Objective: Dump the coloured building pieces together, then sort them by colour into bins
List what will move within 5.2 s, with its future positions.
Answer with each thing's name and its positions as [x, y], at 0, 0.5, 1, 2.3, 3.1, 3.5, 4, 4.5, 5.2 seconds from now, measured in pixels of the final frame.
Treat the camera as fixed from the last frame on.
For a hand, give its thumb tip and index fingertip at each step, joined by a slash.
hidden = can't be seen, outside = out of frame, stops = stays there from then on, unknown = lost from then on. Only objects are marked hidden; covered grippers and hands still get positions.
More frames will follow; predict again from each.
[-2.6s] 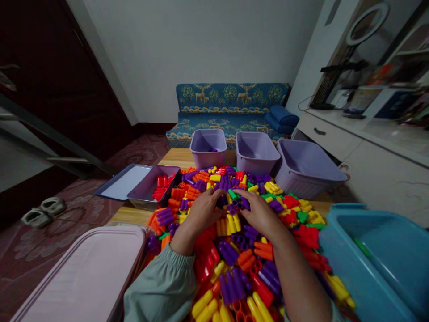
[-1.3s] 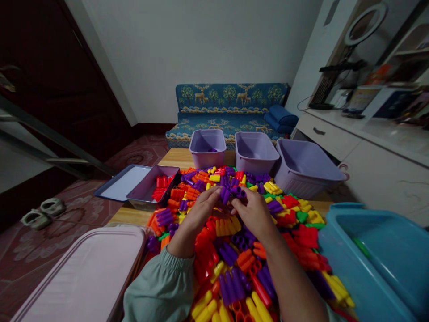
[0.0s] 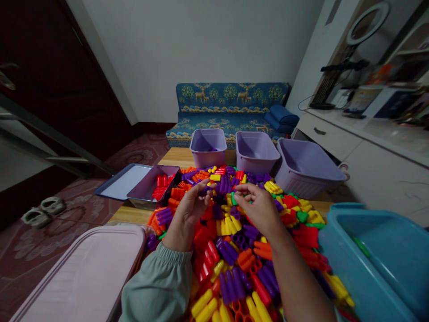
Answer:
bunch of purple building pieces: [239, 193] [239, 200] [241, 197] [233, 187] [215, 176] [212, 154] [210, 146] hidden hidden
left hand: [208, 185]/[209, 181] [215, 199]/[213, 194] [212, 222]/[212, 215] [222, 189]/[215, 177] [219, 162]/[220, 165] [208, 143]/[211, 145] [208, 134]/[206, 131] [223, 166]/[219, 159] [227, 184]/[228, 177]
right hand: [235, 197]/[234, 191] [237, 206]/[233, 199] [240, 199]/[236, 192] [241, 189]/[247, 189] [219, 166]/[217, 167] [220, 160]/[215, 147] [219, 166]/[214, 157] [219, 167]/[216, 150] [253, 174]/[255, 163]

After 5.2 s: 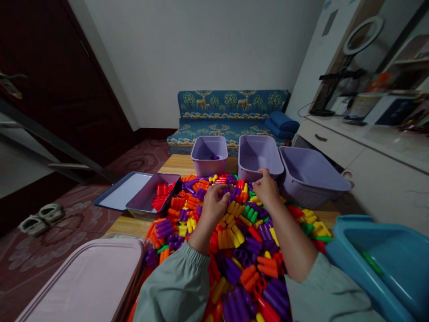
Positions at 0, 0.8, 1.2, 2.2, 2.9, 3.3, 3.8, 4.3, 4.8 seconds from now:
bunch of yellow building pieces: hidden hidden hidden [234, 210] [230, 206] [234, 204] [238, 198] stops
yellow building piece: hidden hidden hidden hidden hidden hidden hidden [220, 225] [223, 198]
left hand: [228, 194]/[229, 187] [228, 196]/[230, 189] [228, 198]/[230, 191] [224, 220]/[233, 218] [230, 204]/[229, 204] [236, 209]/[235, 198] [227, 216]/[225, 201] [215, 226]/[224, 225] [223, 207]/[219, 187]
right hand: [255, 183]/[257, 171] [259, 184]/[256, 174] [256, 182]/[260, 165] [238, 214]/[236, 209] [229, 207]/[233, 201] [235, 204]/[233, 198] [238, 202]/[237, 202] [241, 201]/[241, 202] [238, 203]/[239, 202]

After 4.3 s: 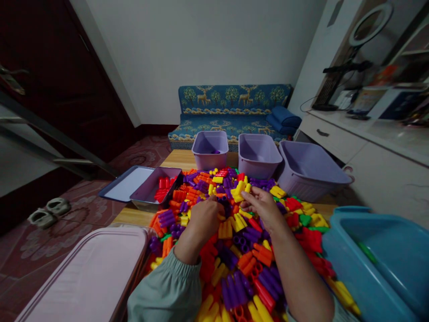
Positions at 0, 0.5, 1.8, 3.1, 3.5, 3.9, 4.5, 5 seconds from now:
yellow building piece: [221, 216] [224, 190] [226, 193] [227, 192] [227, 192] [227, 192] hidden hidden
left hand: [215, 216]/[224, 216] [224, 199]/[219, 179] [226, 208]/[228, 191] [209, 200]/[208, 189] [213, 194]/[211, 190] [218, 191]/[212, 189] [227, 200]/[225, 196] [232, 206]/[229, 200]
right hand: [240, 192]/[241, 193] [237, 195]/[239, 194] [249, 168]/[250, 163] [239, 206]/[237, 204] [238, 207]/[235, 198] [236, 209]/[232, 195] [237, 214]/[228, 202] [231, 208]/[227, 197]

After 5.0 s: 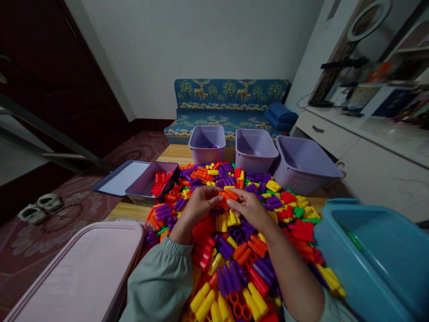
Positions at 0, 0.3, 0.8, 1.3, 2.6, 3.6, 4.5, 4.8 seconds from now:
bunch of orange building pieces: [228, 195] [231, 194] [282, 169] [302, 158] hidden [295, 167] stops
purple building piece: hidden hidden hidden hidden [216, 210] [232, 196] [234, 193] [242, 193]
left hand: [229, 199]/[225, 193] [229, 196]/[228, 190] [229, 195]/[227, 189] [227, 196]/[226, 191] [214, 220]/[222, 207] [232, 194]/[235, 187] [234, 200]/[234, 179] [215, 194]/[222, 183]
right hand: [227, 201]/[224, 191] [228, 200]/[226, 189] [276, 168]/[276, 170] [300, 157]/[304, 155] [237, 244]/[236, 230] [230, 200]/[230, 190] [230, 200]/[235, 191] [238, 198]/[241, 188]

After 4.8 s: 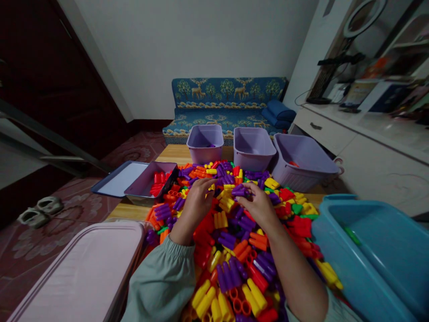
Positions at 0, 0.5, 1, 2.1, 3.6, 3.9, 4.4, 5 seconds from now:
bunch of green building pieces: hidden hidden hidden [248, 201] [255, 188] [245, 195] [248, 185] [245, 178]
left hand: [214, 193]/[220, 181] [216, 200]/[222, 194] [219, 195]/[219, 187] [210, 213]/[213, 204] [213, 193]/[207, 178] [224, 203]/[217, 182] [229, 204]/[224, 183] [231, 205]/[224, 184]
right hand: [236, 197]/[239, 186] [235, 200]/[236, 191] [239, 197]/[239, 190] [249, 205]/[247, 199] [253, 191]/[251, 186] [243, 198]/[240, 192] [241, 184]/[242, 187] [245, 181]/[245, 180]

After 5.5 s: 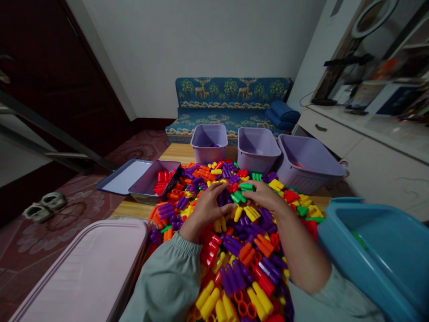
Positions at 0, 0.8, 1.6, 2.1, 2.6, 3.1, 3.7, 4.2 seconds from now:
bunch of green building pieces: [243, 191] [265, 177] [328, 225] [385, 268] [385, 268] [385, 268] hidden hidden
left hand: [236, 206]/[231, 185] [233, 200]/[235, 192] [232, 199]/[234, 193] [231, 196]/[233, 191] [238, 193]/[243, 193] [259, 200]/[267, 192] [262, 200]/[258, 205] [271, 199]/[274, 196]
right hand: [242, 194]/[238, 189] [267, 180]/[272, 180] [426, 223]/[408, 204] [234, 207]/[230, 194] [232, 206]/[230, 202] [231, 208]/[225, 199] [234, 207]/[230, 198] [303, 217]/[298, 201]

